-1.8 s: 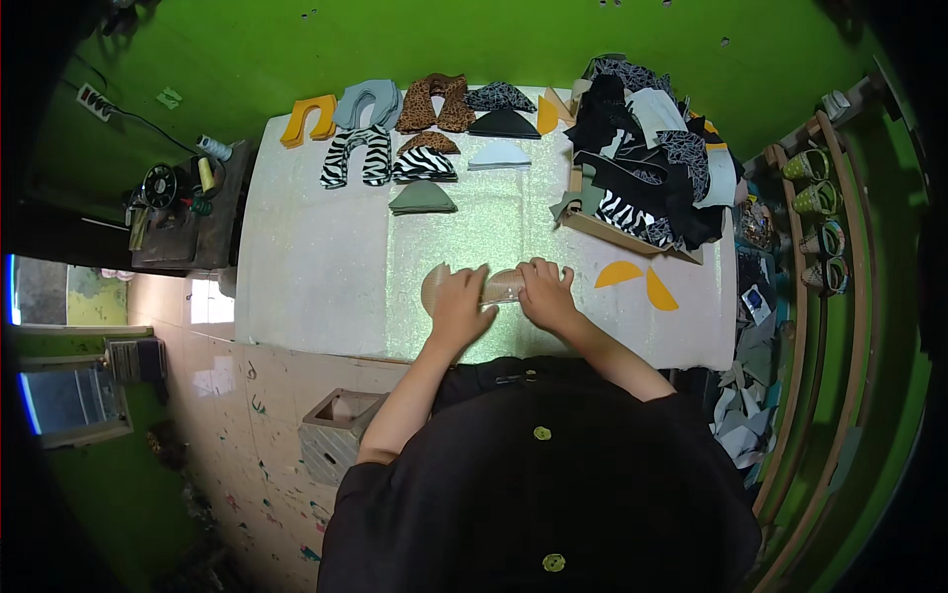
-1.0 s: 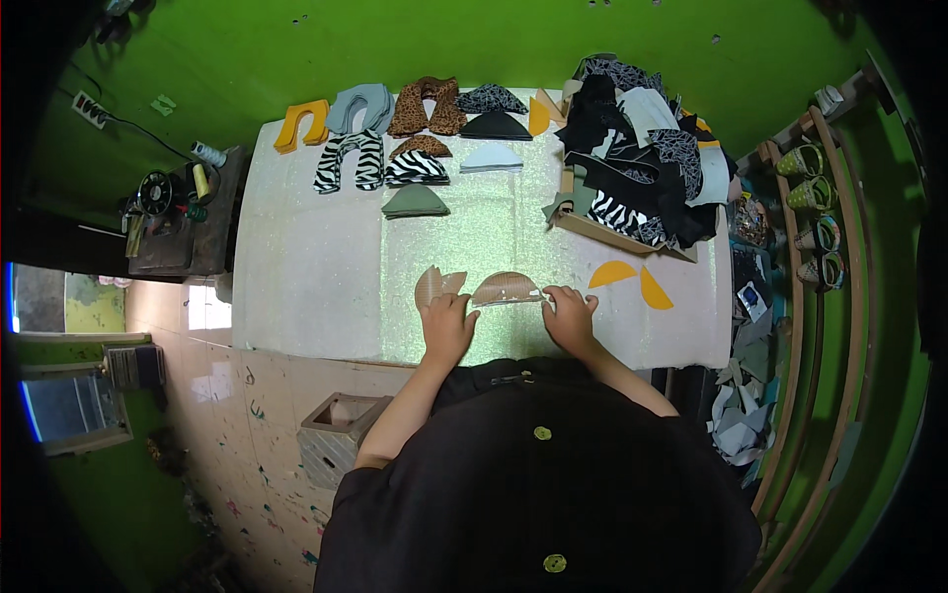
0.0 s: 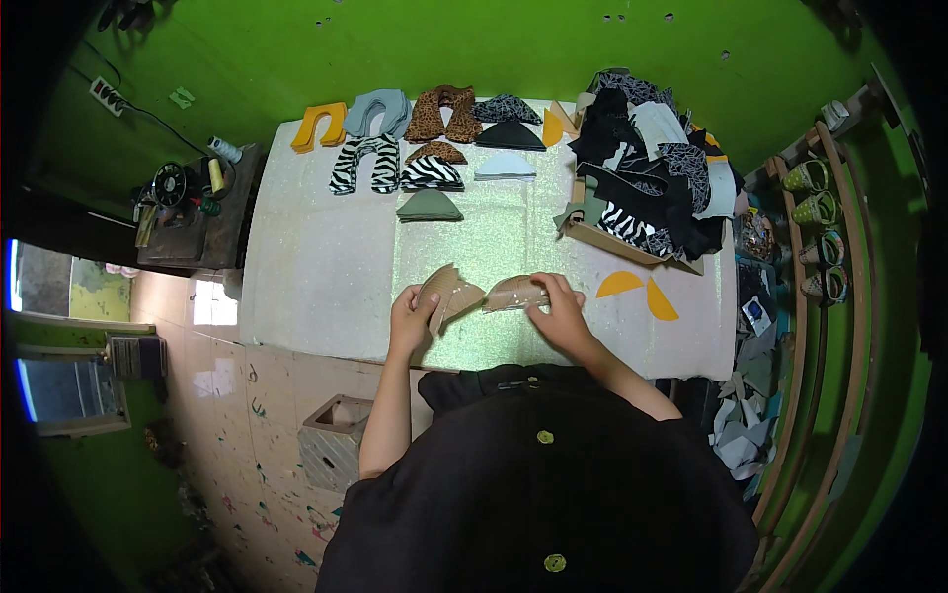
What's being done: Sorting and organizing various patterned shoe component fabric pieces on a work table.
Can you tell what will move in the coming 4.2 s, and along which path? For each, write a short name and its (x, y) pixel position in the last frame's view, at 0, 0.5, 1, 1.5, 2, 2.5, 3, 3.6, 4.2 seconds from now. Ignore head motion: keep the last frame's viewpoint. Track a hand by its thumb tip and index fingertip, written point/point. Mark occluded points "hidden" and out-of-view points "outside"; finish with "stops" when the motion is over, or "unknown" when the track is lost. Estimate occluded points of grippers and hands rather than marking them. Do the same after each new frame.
small bunch of tan half-moon pieces: (449, 295) (427, 279) (496, 300) (524, 297) (514, 288) (400, 262) (462, 279) hidden hidden
left hand: (437, 295)/(436, 293) (415, 278)/(429, 280) (484, 296)/(479, 292) (499, 315)/(487, 300) (507, 305)/(502, 298) (370, 264)/(374, 269) (465, 288)/(461, 285) (501, 305)/(485, 277) (516, 306)/(521, 294)
right hand: (529, 307)/(536, 277) (530, 292)/(532, 292) (516, 279)/(505, 278) (550, 277)/(541, 280) (531, 289)/(527, 291) (535, 294)/(534, 292) (530, 281)/(531, 280) (530, 304)/(534, 292) (533, 305)/(526, 291)

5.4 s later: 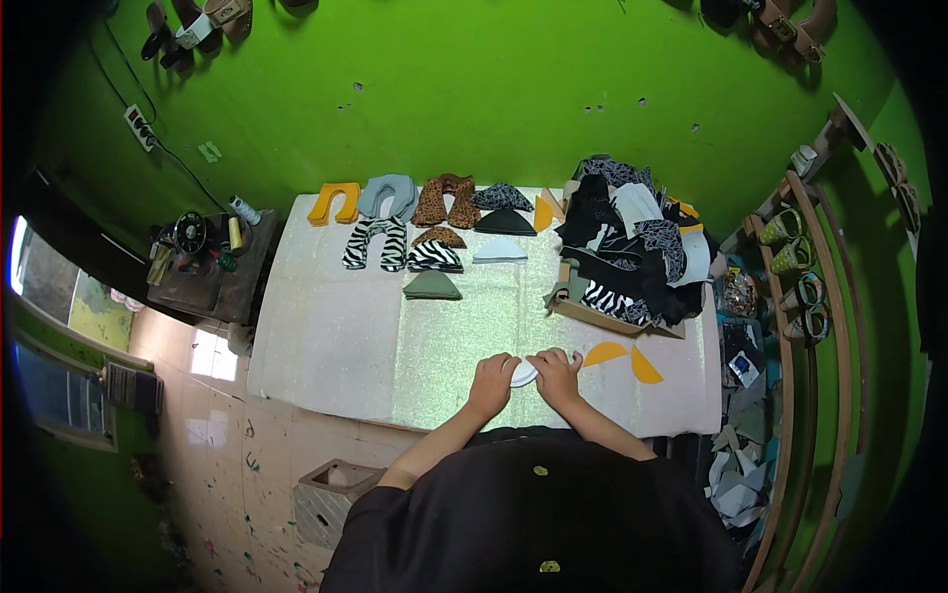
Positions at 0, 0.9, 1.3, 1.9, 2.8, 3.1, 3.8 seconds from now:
stack of tan half-moon pieces: (523, 372) (506, 329) (502, 282) (507, 274) (499, 272) stops
black fabric pieces: (631, 282) (631, 282) (631, 282) (631, 282) (631, 282) (625, 260) (634, 259)
left hand: (509, 377)/(521, 362) (488, 329)/(482, 310) (490, 284)/(488, 268) (507, 294)/(510, 266) (526, 360)/(523, 343) (531, 349)/(529, 326) (540, 349)/(542, 335)
right hand: (539, 372)/(531, 361) (520, 342)/(525, 336) (513, 336)/(530, 312) (506, 336)/(506, 317) (610, 301)/(624, 271) (629, 272)/(638, 248) (598, 314)/(609, 298)

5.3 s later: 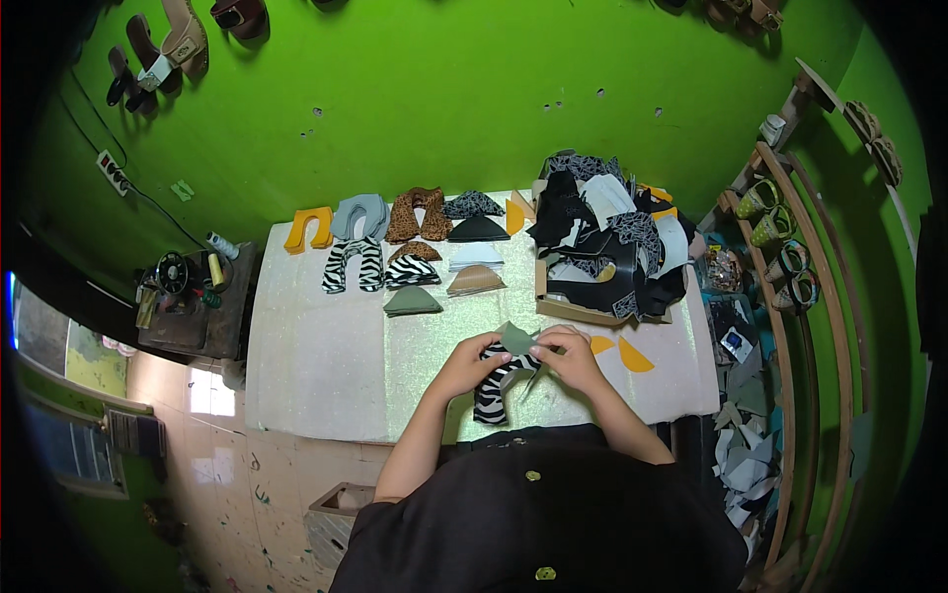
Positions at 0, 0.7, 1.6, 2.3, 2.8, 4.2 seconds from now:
thin stack of zebra U-shaped pieces: (501, 377) (492, 370) (509, 364) (514, 366) (508, 379) (351, 282)
olive green fabric piece: (515, 339) (612, 229) stops
right hand: (532, 353)/(532, 350) (529, 348)/(537, 297) (528, 377)/(541, 358) (527, 386)/(546, 362) (515, 389)/(521, 379) (395, 296)/(393, 280)

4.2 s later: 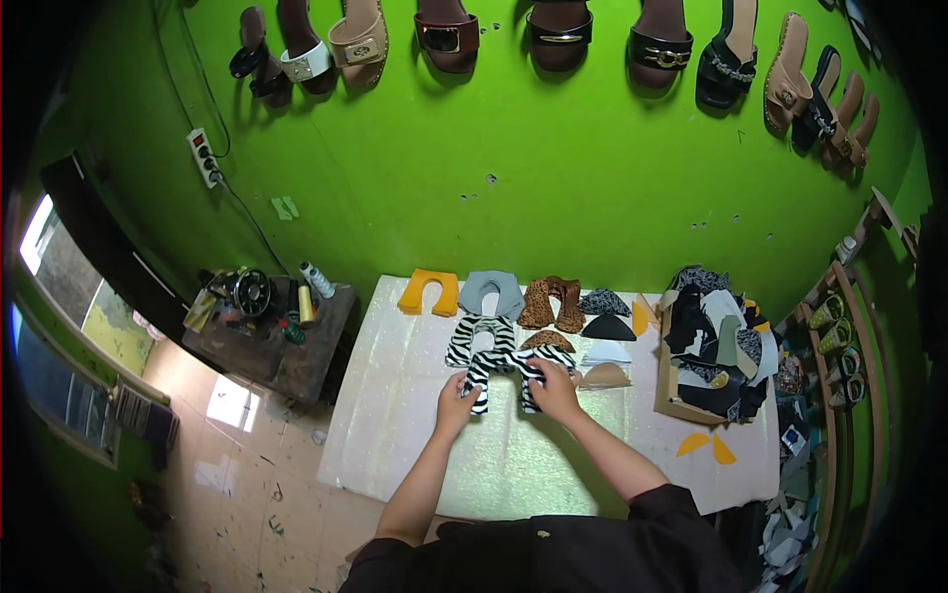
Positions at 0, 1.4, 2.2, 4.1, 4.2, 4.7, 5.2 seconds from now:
thin stack of zebra U-shaped pieces: (502, 366) (519, 360) (484, 337) stops
left hand: (481, 389)/(471, 376) (513, 371)/(509, 353) (687, 404)/(695, 376) (682, 376)/(689, 353) (677, 376)/(678, 365) (686, 363)/(678, 339) (700, 348)/(681, 343)
right hand: (531, 384)/(530, 367) (541, 373)/(550, 353) (709, 420)/(729, 396) (717, 347)/(720, 341) (717, 331)/(723, 320) (701, 361)/(699, 356) (695, 380)/(696, 364)

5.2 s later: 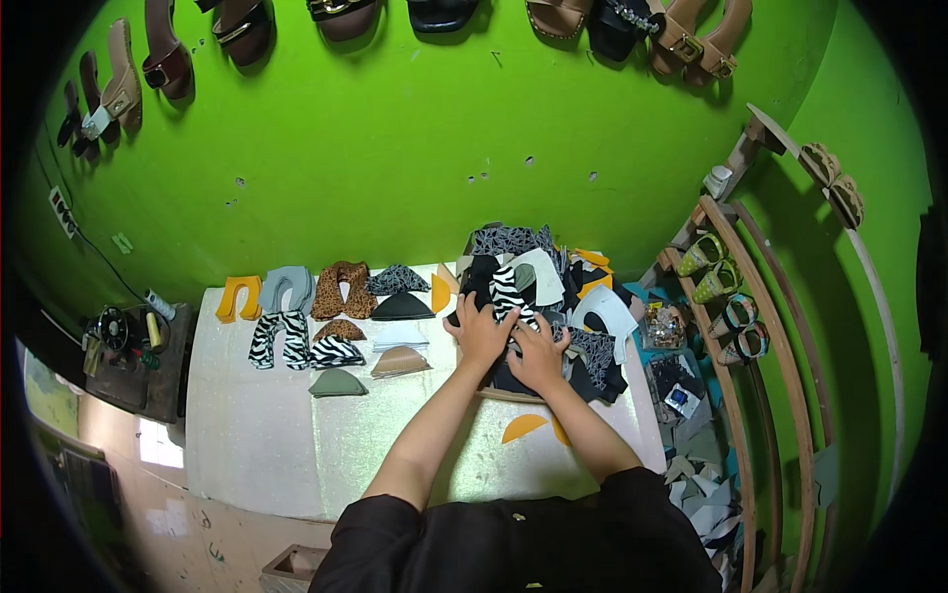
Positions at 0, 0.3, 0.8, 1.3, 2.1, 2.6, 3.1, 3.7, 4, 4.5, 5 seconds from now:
thick stack of zebra U-shaped pieces: (510, 301) (499, 304) (483, 304) (488, 312) (496, 381) (430, 420) (414, 441) (416, 451) (400, 463) stops
single zebra U-shaped piece: hidden hidden hidden hidden hidden hidden hidden (431, 405) (412, 411) (433, 414) (428, 399)
left hand: (513, 319)/(492, 314) (498, 313)/(486, 309) (476, 327)/(465, 319) (469, 326)/(474, 319) (467, 388)/(477, 374) (399, 435)/(397, 421) (397, 454)/(373, 432) (399, 428)/(395, 414) (379, 431)/(382, 425) (386, 431)/(393, 434) (383, 412)/(380, 405)
right hand: (512, 355)/(512, 337) (528, 333)/(532, 317) (541, 300)/(555, 289) (510, 346)/(510, 337) (524, 385)/(535, 357) (452, 413)/(468, 375) (430, 450)/(446, 422) (433, 456)/(455, 419) (420, 453)/(440, 414) (425, 483)/(433, 475) (453, 483)/(457, 469)

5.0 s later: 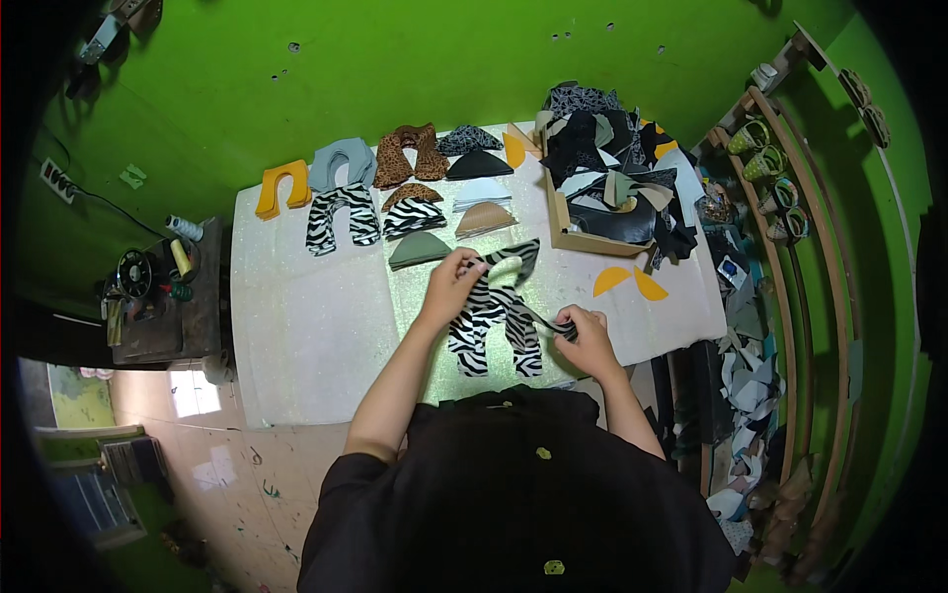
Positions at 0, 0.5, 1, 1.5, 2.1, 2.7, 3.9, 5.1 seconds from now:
thick stack of zebra U-shaped pieces: (493, 322) (483, 315) (483, 312) (489, 311) (494, 328) (506, 331) (507, 307) (492, 288)
single zebra U-shaped piece: (507, 259) (397, 259) (340, 211) stops
left hand: (481, 269)/(475, 262) (352, 276)/(351, 266) (457, 303)/(437, 277) (483, 335)/(473, 287) (491, 337)/(485, 309) (500, 336)/(494, 313) (491, 311)/(490, 292) (490, 298)/(487, 294)
right hand: (557, 339)/(560, 323) (499, 310)/(510, 268) (499, 299)/(526, 258) (501, 333)/(491, 284) (502, 341)/(498, 305) (516, 329)/(509, 309) (512, 322)/(507, 303) (498, 308)/(502, 302)

